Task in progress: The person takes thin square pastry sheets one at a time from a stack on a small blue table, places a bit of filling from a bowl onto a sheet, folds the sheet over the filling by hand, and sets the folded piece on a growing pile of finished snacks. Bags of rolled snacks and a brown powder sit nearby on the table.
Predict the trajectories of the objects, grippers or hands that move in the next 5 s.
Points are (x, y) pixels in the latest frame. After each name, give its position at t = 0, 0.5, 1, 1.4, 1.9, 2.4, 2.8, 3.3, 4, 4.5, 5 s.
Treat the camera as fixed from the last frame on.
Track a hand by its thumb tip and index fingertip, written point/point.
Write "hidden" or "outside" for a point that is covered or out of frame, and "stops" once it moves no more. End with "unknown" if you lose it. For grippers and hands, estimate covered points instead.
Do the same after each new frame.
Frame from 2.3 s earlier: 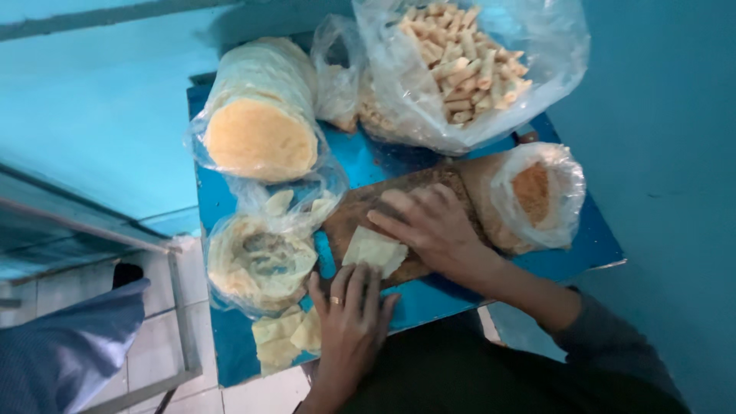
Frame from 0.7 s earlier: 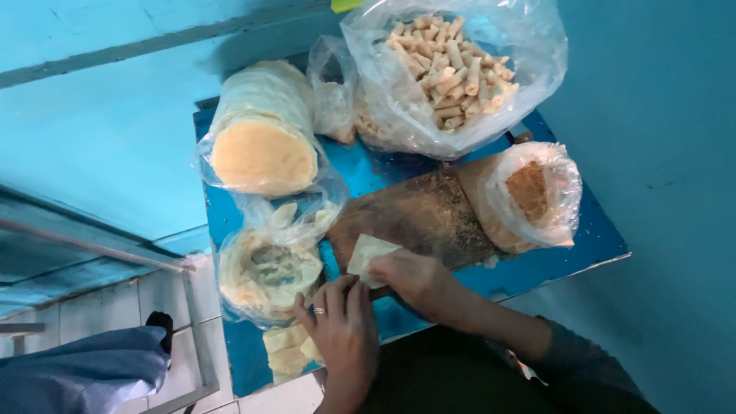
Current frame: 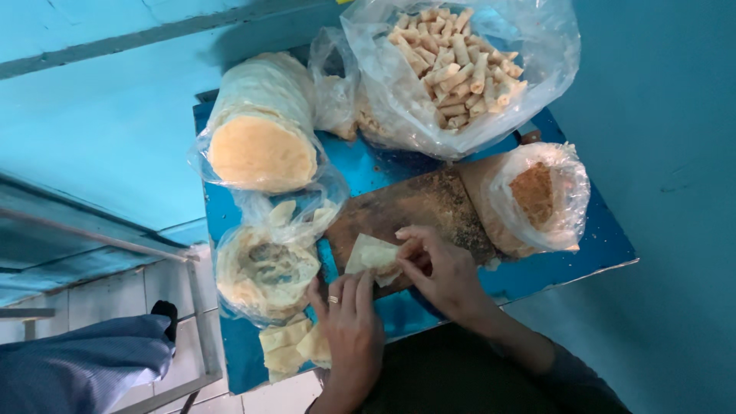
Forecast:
thin pastry sheet for a roll: (375, 258) (373, 257) (366, 252) (360, 254) (360, 252) (360, 251) (360, 248) (362, 245) (364, 245) (363, 242) (469, 91)
left hand: (365, 300)/(367, 271) (374, 286)/(372, 273) (371, 292)/(371, 272) (369, 275)/(362, 263) (365, 275)/(363, 264) (361, 272)/(361, 261) (363, 267)/(360, 256) (361, 263)/(357, 252) (351, 263)/(354, 236) (348, 273)/(342, 259) (354, 272)/(347, 263)
right hand: (400, 260)/(403, 232) (397, 267)/(403, 234) (397, 284)/(385, 249) (374, 276)/(361, 240) (386, 281)/(373, 257) (375, 255)/(368, 234) (374, 260)/(372, 242) (376, 266)/(371, 249) (371, 246)/(370, 234) (368, 245)/(355, 222) (467, 130)/(490, 109)

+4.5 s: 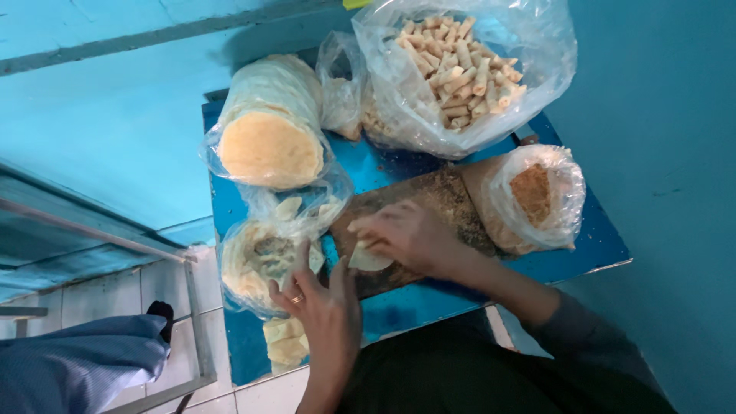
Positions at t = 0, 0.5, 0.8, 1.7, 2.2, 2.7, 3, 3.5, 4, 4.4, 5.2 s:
thin pastry sheet for a roll: (363, 243) (472, 94) (457, 106) stops
thin pastry sheet for a roll: (370, 260) (370, 260) (370, 260) (373, 250) (379, 251) (373, 250) (369, 245) (368, 245) (366, 238) stops
left hand: (349, 272)/(343, 258) (355, 272)/(348, 263) (353, 272)/(345, 266) (360, 266)/(354, 262) (363, 270)/(358, 256) (364, 268)/(361, 250) (366, 270)/(363, 258) (357, 275)/(354, 250) (356, 249)/(348, 238) (350, 256)/(348, 244) (356, 250)/(354, 240)
right hand: (369, 245)/(356, 222) (469, 132)/(492, 111) (542, 172)/(558, 158) (389, 255)/(392, 231) (401, 251)/(398, 221) (389, 259)/(389, 227) (385, 256)/(382, 239) (386, 271)/(383, 255) (371, 248)/(374, 235) stops

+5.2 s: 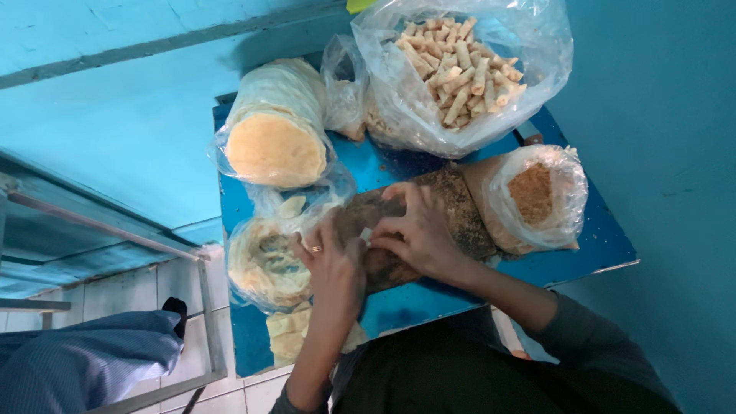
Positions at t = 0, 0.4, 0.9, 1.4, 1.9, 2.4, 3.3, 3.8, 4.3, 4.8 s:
thin pastry sheet for a roll: (367, 236) (365, 238) (369, 234) (537, 47) hidden hidden hidden hidden hidden hidden
small stack of pastry sheets: (354, 336) (354, 336) (354, 336) (354, 336) (354, 336) (354, 283) (356, 271) (367, 271) (359, 295) (324, 322)
thin pastry sheet for a roll: hidden hidden hidden hidden hidden hidden hidden hidden (378, 273) (434, 241)
left hand: (361, 249)/(358, 239) (346, 258)/(331, 231) (299, 319)/(282, 304) (313, 333)/(300, 317) (334, 338)/(328, 325) (312, 339)/(293, 323) (355, 294)/(357, 286) (371, 300)/(359, 280) (345, 304)/(344, 294) (321, 322)/(307, 308)
right hand: (375, 245)/(377, 236) (370, 232)/(372, 223) (372, 239)/(374, 226) (538, 79)/(542, 50) (403, 280)/(381, 258) (360, 288)/(349, 258) (375, 283)/(371, 263) (384, 282)/(377, 254) (394, 281)/(395, 251) (450, 244)/(463, 217)

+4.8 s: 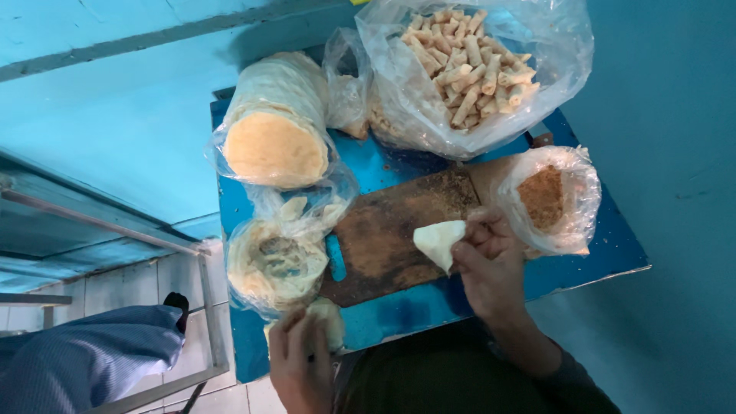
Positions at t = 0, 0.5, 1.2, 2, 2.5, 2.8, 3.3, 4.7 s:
small stack of pastry sheets: (325, 323) (309, 327) stops
thin flat pastry sheet: hidden hidden hidden hidden (449, 227) (385, 249) (378, 248) (378, 248)
thin pastry sheet for a roll: (438, 241) (365, 277) (368, 285) (370, 284) (321, 310) (326, 306) (382, 292) hidden
left hand: (323, 323)/(308, 308) (365, 298)/(364, 293) (363, 297)/(364, 293) (371, 301)/(368, 300) (303, 324)/(306, 318) (307, 319)/(308, 312) (360, 293)/(354, 301) (407, 278)/(405, 255)
right hand: (455, 245)/(469, 218) (383, 292)/(386, 273) (388, 300)/(389, 278) (390, 290)/(396, 264) (461, 227)/(483, 210) (372, 285)/(366, 251) (393, 288)/(387, 243) (320, 250)/(323, 247)

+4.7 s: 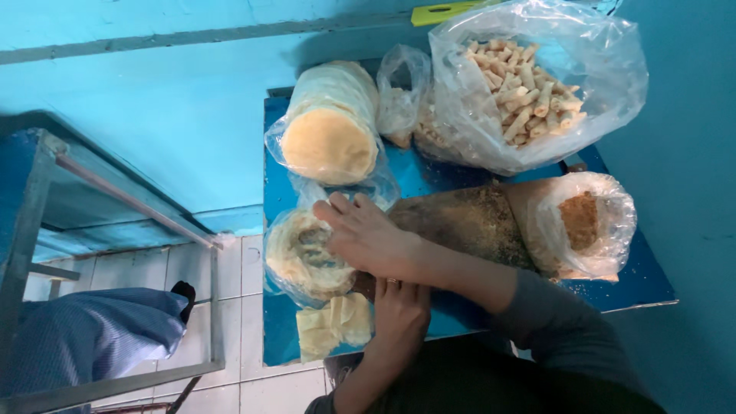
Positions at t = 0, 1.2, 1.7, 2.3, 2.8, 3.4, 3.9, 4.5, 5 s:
thin pastry sheet for a roll: hidden (418, 271) (406, 274) (408, 276) (403, 277) (407, 279) (406, 275) (405, 273) (403, 262)
left hand: (422, 292)/(423, 269) (400, 298)/(404, 279) (382, 290)/(387, 280) (378, 291)/(366, 278) (383, 296)/(379, 285) (390, 296)/(390, 281) (399, 293)/(398, 275) (395, 307)/(400, 287) (398, 286)/(396, 277)
right hand: (342, 253)/(345, 251) (426, 248)/(405, 223) (539, 238)/(545, 210) (494, 247)/(516, 231) (427, 295)/(420, 270) (426, 289)/(433, 261) (428, 287)/(437, 259) (419, 290)/(422, 280) (418, 295)/(420, 280)

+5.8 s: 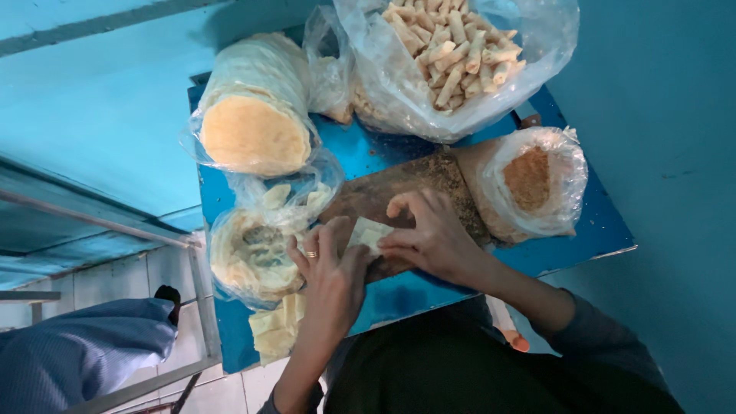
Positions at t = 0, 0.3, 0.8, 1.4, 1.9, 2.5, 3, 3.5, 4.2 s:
thin pastry sheet for a roll: (369, 237) (370, 237) (372, 232) (374, 237) (376, 224) (382, 254) (387, 261) (386, 270) (398, 195)
left hand: (364, 258)/(363, 250) (364, 248)/(361, 238) (368, 248)/(364, 238) (350, 240)/(342, 222) (367, 264)/(360, 248) (382, 268)/(375, 251) (374, 275)/(373, 258) (378, 282)/(379, 265) (378, 268)/(357, 238)
right hand: (388, 257)/(386, 243) (382, 243)/(383, 230) (380, 246)/(384, 235) (379, 233)/(384, 224) (375, 231)/(377, 214) (394, 254)/(384, 246) (403, 258)/(390, 252) (394, 269)/(387, 262) (418, 201)/(408, 182)

